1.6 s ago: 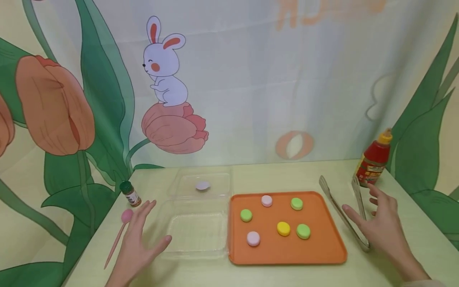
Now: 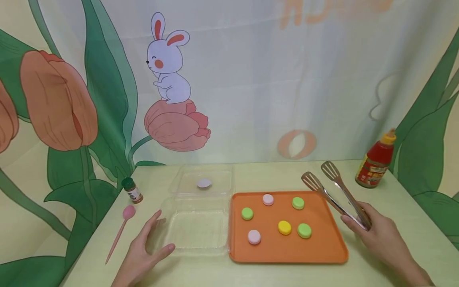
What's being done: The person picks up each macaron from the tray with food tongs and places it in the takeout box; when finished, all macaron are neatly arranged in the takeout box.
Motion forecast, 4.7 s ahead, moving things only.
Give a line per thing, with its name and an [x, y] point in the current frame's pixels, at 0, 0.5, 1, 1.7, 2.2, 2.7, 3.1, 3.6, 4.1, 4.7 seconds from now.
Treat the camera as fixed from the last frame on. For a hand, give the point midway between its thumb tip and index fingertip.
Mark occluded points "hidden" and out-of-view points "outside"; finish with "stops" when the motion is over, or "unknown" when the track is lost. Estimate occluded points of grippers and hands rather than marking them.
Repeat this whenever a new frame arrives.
metal food tongs: [340, 197] [328, 210] [325, 213] [325, 214] [313, 201] [274, 189] [243, 189] [210, 199] [201, 210] [200, 212]
green macaron: [298, 203] [298, 203] [298, 203] [299, 201] [289, 188] [251, 180] [220, 184] [190, 198] [183, 213] [184, 216]
right hand: [336, 204] [328, 219] [327, 223] [329, 223] [321, 215] [286, 200] [261, 200] [231, 205] [219, 212] [218, 213]

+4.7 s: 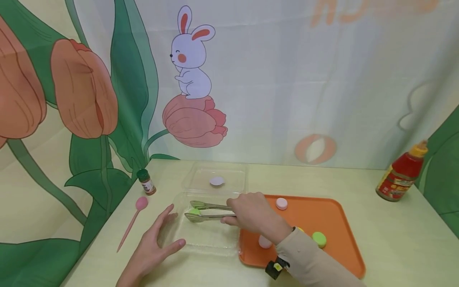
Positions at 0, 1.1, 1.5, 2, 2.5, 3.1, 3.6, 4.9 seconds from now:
metal food tongs: [217, 211] [269, 175] [300, 173] [329, 195] [354, 233] [357, 250] [356, 252] [348, 230]
green macaron: [319, 239] [319, 239] [319, 239] [319, 239] [319, 239] [319, 239] [319, 239] [314, 210]
right hand: [230, 213] [279, 191] [305, 188] [330, 207] [354, 241] [357, 258] [356, 259] [351, 238]

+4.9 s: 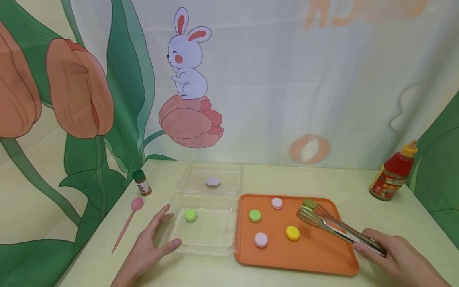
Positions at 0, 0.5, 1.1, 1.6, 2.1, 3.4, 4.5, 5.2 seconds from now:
metal food tongs: [341, 229] [302, 210] [256, 208] [235, 212] [228, 212] [233, 198] [283, 212] [283, 219]
green macaron: [308, 209] [270, 197] [228, 202] [210, 210] [206, 213] [206, 216] stops
right hand: [345, 237] [313, 221] [268, 214] [247, 215] [240, 214] [249, 206] [295, 219] [292, 226]

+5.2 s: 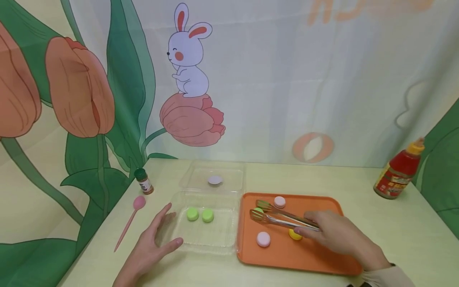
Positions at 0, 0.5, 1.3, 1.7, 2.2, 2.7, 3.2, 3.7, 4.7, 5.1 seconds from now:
metal food tongs: [286, 218] [286, 218] [280, 207] [265, 211] [252, 213] [245, 214] [242, 214] [243, 214] [270, 174] [300, 181]
green macaron: [258, 213] [259, 212] [249, 197] [234, 203] [224, 211] [223, 215] stops
right hand: [295, 225] [297, 224] [294, 218] [275, 216] [266, 218] [257, 219] [251, 218] [254, 220] [281, 195] [304, 195]

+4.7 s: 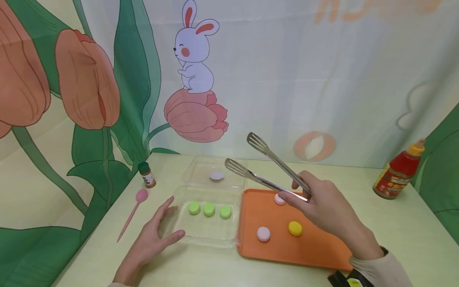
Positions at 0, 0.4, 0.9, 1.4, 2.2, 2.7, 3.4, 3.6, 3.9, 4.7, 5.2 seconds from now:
metal food tongs: [272, 171] [301, 178] [323, 201] [329, 229] [329, 242] [325, 241] [310, 226] [299, 223] [282, 217] [227, 219] [215, 221]
yellow macaron: [295, 228] [295, 228] [295, 228] [295, 228] [296, 226] [294, 225] [278, 209] [267, 207] [250, 205] [199, 215] [189, 220]
right hand: [283, 191] [304, 192] [323, 211] [330, 238] [333, 251] [329, 251] [316, 236] [309, 233] [295, 227] [243, 224] [229, 223]

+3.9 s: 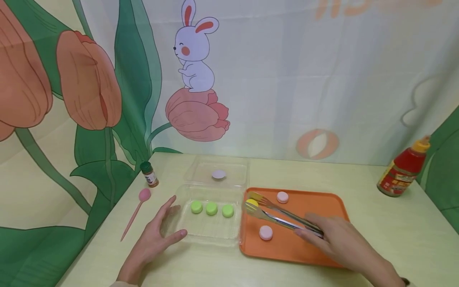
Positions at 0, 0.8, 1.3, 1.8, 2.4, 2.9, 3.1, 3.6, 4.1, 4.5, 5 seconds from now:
metal food tongs: [284, 216] [229, 218] [217, 220] [211, 222] [219, 210] [266, 176] [283, 177] [309, 197] [308, 210] stops
yellow macaron: [252, 204] [201, 214] [192, 219] [189, 223] stops
right hand: [298, 226] [245, 223] [231, 222] [225, 223] [236, 215] [278, 195] [293, 195] [312, 208] [312, 218] stops

